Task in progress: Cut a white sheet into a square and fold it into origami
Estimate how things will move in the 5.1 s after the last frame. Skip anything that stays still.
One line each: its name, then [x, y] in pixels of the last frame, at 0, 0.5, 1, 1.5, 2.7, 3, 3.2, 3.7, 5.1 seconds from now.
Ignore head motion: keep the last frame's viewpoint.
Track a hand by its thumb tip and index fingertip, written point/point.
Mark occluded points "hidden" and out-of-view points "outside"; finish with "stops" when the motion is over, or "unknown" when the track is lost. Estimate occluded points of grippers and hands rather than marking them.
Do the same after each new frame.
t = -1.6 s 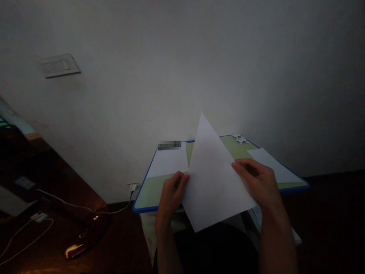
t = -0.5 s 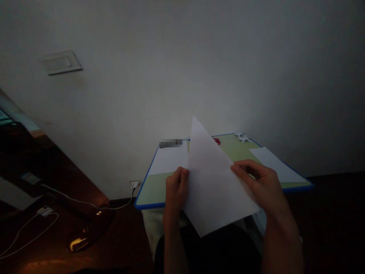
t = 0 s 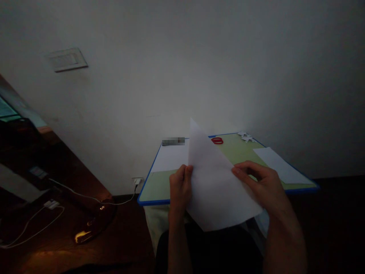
diagonally folded white paper sheet: [216, 188] [218, 203] [222, 212] [221, 219] [224, 221] [226, 221] [223, 212] [223, 186] [220, 167]
left hand: [190, 165]/[186, 182] [192, 166]/[186, 182] [187, 167]/[184, 181] [176, 165]/[178, 172] [169, 164]/[171, 166] [167, 163]/[171, 168] [166, 163]/[170, 168] [172, 166]/[171, 159] [184, 192]/[188, 188]
right hand: [233, 170]/[233, 172] [231, 173]/[231, 177] [229, 180]/[230, 185] [227, 187]/[229, 195] [226, 190]/[227, 196] [226, 190]/[227, 196] [226, 191]/[227, 197] [233, 168]/[231, 171] [199, 183]/[197, 182]

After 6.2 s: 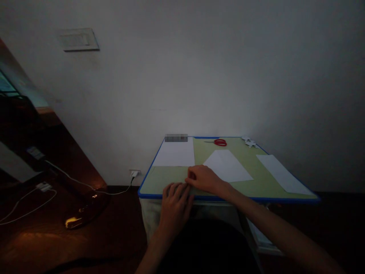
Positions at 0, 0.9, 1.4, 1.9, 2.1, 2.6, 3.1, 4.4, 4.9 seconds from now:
diagonally folded white paper sheet: [224, 168] [222, 170] [222, 170] [222, 170] [222, 170] [222, 170] [222, 170] [222, 170] [215, 173]
left hand: [191, 195]/[193, 186] [191, 194]/[192, 185] [191, 194]/[193, 186] [190, 194]/[192, 186] [190, 194]/[192, 186] [190, 194]/[192, 185] [190, 194]/[192, 185] [190, 194]/[192, 185] [183, 181]/[186, 174]
right hand: [188, 179]/[190, 179] [190, 177]/[191, 174] [197, 168]/[197, 166] [203, 163]/[202, 159] [204, 161]/[202, 157] [208, 159]/[206, 155] [207, 157]/[206, 154] [213, 148]/[213, 145] [217, 146]/[217, 141]

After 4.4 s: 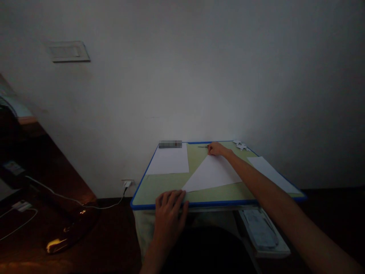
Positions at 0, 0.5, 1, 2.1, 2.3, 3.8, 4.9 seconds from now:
diagonally folded white paper sheet: [214, 174] [209, 179] [210, 180] [203, 185] hidden [191, 160] [181, 157]
red-handled scissors: [209, 147] [211, 146] [221, 149] [265, 213] [259, 213] [272, 162] [253, 186]
left hand: [185, 202]/[186, 193] [177, 190]/[180, 182] [190, 191]/[196, 187] [208, 166]/[203, 162] unknown
right hand: [207, 154]/[207, 150] [210, 151]/[210, 147] [214, 150]/[215, 147] [236, 226]/[230, 206] [232, 227]/[227, 208] [213, 168]/[219, 158] [213, 198]/[204, 185]

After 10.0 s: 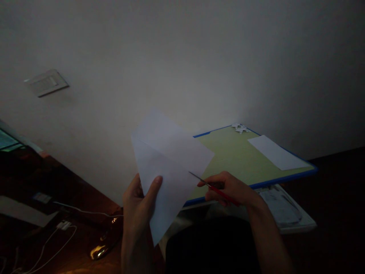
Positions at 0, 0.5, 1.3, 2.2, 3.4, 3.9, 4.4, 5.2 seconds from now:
diagonally folded white paper sheet: [167, 166] [177, 167] [195, 185] [199, 190] [203, 199] stops
red-handled scissors: [215, 190] [219, 192] [226, 216] [228, 222] [232, 243] [232, 243] [232, 244] [235, 244]
left hand: [161, 176]/[157, 172] [169, 171]/[165, 166] [209, 213]/[204, 192] [207, 205]/[214, 215] [217, 212]/[217, 220] [218, 213]/[219, 226] [217, 212]/[218, 226] [217, 212]/[219, 230]
right hand: [203, 197]/[196, 188] [201, 196]/[203, 197] [206, 205]/[213, 218] [209, 212]/[217, 229] [215, 225]/[219, 246] [216, 225]/[220, 248] [214, 228]/[219, 248] [217, 229]/[220, 248]

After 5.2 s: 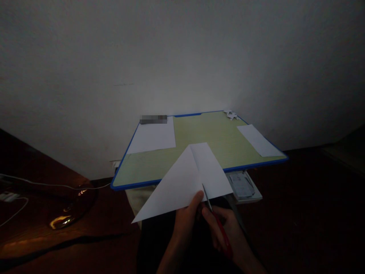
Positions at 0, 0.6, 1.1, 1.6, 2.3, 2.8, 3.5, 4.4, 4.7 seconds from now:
left hand: [202, 191]/[201, 206] [204, 194]/[202, 203] [206, 195]/[200, 211] [204, 195]/[200, 208] [204, 195]/[202, 204] [206, 198]/[204, 203] [200, 191]/[199, 205] [202, 192]/[199, 216] [202, 193]/[201, 214]
right hand: [202, 206]/[199, 222] [204, 203]/[204, 223] [204, 204]/[203, 224] [202, 205]/[201, 221] [205, 206]/[202, 223] [206, 202]/[207, 224] [205, 201]/[205, 221] [207, 211]/[202, 221] [207, 216]/[204, 220]

